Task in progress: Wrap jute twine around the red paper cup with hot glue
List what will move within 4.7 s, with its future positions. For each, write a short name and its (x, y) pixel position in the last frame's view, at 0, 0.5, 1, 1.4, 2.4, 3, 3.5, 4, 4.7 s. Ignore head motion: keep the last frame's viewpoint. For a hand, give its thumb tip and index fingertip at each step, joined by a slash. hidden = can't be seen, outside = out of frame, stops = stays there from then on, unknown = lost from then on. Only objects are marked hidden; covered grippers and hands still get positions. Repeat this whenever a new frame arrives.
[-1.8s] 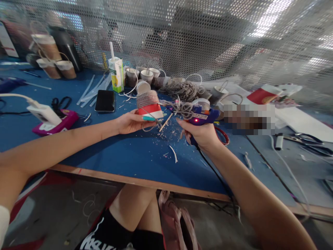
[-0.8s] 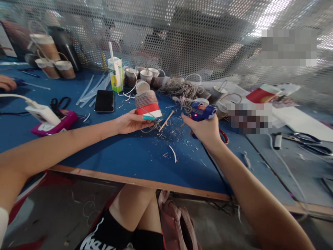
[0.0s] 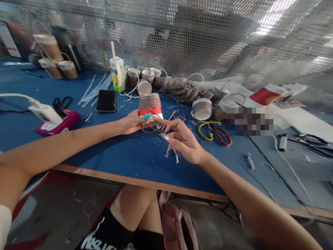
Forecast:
left hand: (155, 120)/(154, 114) (153, 122)/(156, 113) (157, 124)/(158, 117) (154, 121)/(156, 113) (151, 124)/(159, 115) (152, 126)/(159, 115) (150, 124)/(159, 114) (150, 123)/(158, 115) (150, 128)/(160, 118)
right hand: (167, 137)/(169, 135) (188, 115)/(187, 123) (171, 128)/(173, 132) unknown

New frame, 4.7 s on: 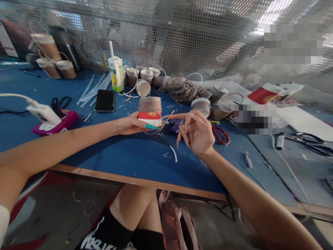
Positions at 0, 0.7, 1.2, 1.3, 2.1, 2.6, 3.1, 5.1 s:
red paper cup wrapped in twine: (150, 111) (150, 108) stops
blue hot glue gun: (176, 127) (176, 127) (182, 125) (196, 110) (197, 118) (198, 119) (199, 117) (177, 126)
left hand: (148, 127)/(158, 118) (149, 122)/(155, 112) (149, 116)/(155, 112) (149, 116)/(155, 112) (147, 116)/(156, 113) (147, 117)/(156, 113) (144, 115)/(155, 114) (149, 117)/(154, 113)
right hand: (192, 112)/(190, 124) (175, 125)/(192, 119) (182, 129)/(184, 127) (182, 120)/(185, 122) (171, 120)/(182, 133) (172, 122)/(185, 134) (175, 122)/(187, 136) (181, 126)/(175, 122)

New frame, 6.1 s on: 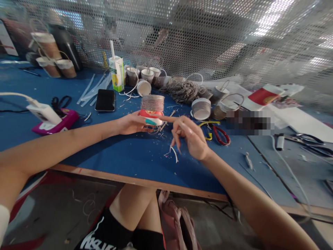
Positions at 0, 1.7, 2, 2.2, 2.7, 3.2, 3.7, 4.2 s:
blue hot glue gun: (178, 126) (178, 126) (180, 127) (181, 127) (182, 128) (185, 126) (208, 116) (200, 120)

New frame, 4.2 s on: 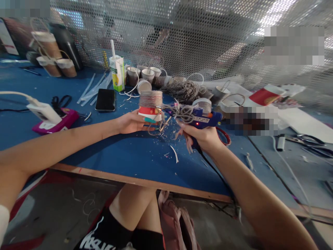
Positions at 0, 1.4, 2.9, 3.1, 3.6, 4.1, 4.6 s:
red paper cup wrapped in twine: (150, 106) (150, 103) (145, 98) (148, 98) (136, 93) (151, 102) (152, 103)
blue hot glue gun: (201, 120) (202, 118) (185, 133) stops
strand of jute twine: (155, 129) (154, 128) (157, 115) (158, 118) (163, 122) (166, 133) (163, 142)
left hand: (146, 119)/(158, 112) (142, 115)/(157, 112) (146, 107)/(154, 106) (147, 110)/(158, 109) (140, 97)/(146, 98) (146, 112)/(156, 111) (148, 114)/(157, 113)
right hand: (173, 122)/(181, 133) (179, 122)/(189, 131) (176, 127)/(182, 135) (163, 139)/(167, 133) (192, 120)/(196, 135) (211, 107)/(208, 111) (173, 132)/(173, 134)

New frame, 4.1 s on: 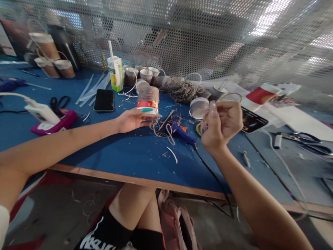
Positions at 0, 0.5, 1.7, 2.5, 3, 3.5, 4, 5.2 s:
red paper cup wrapped in twine: (148, 101) (150, 103) (150, 105) (149, 106) (147, 104) (151, 111) (151, 110) (151, 107)
strand of jute twine: (164, 132) (161, 141) (161, 141) (157, 144) (153, 145) stops
left hand: (144, 111)/(154, 111) (145, 113)/(155, 112) (143, 117)/(156, 112) (145, 119)/(154, 114) (142, 119)/(154, 114) (150, 127)/(158, 118) (144, 124)/(156, 121) (144, 120)/(155, 116)
right hand: (206, 106)/(204, 110) (170, 131)/(170, 133) (187, 112)/(181, 126) (170, 128)/(167, 133) (191, 108)/(184, 123) (169, 133)/(165, 138) (178, 132)/(174, 145) (174, 130)/(168, 140)

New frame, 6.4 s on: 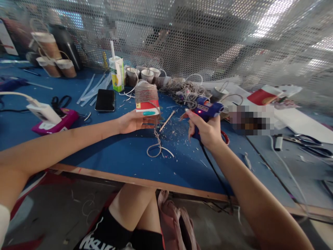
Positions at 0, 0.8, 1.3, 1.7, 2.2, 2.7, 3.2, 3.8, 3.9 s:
red paper cup wrapped in twine: (147, 101) (149, 104) (150, 104) (149, 103) (148, 102) (147, 101) (148, 101) (154, 108) (154, 108)
blue hot glue gun: (204, 112) (198, 120) (198, 120) (200, 118) (199, 118) (198, 117) (182, 124) (176, 127) (176, 127)
left hand: (147, 113)/(157, 112) (148, 117)/(156, 113) (149, 117)/(156, 113) (147, 117)/(155, 114) (145, 116)/(158, 114) (141, 115)/(158, 113) (145, 115)/(156, 113) (154, 120)/(159, 116) (154, 120)/(159, 116)
right hand: (182, 111)/(187, 118) (172, 121)/(181, 134) (169, 122)/(182, 132) (173, 121)/(187, 135) (175, 122)/(188, 134) (177, 122)/(186, 131) (171, 127)/(189, 117) (168, 125)/(167, 123) (171, 123)/(168, 123)

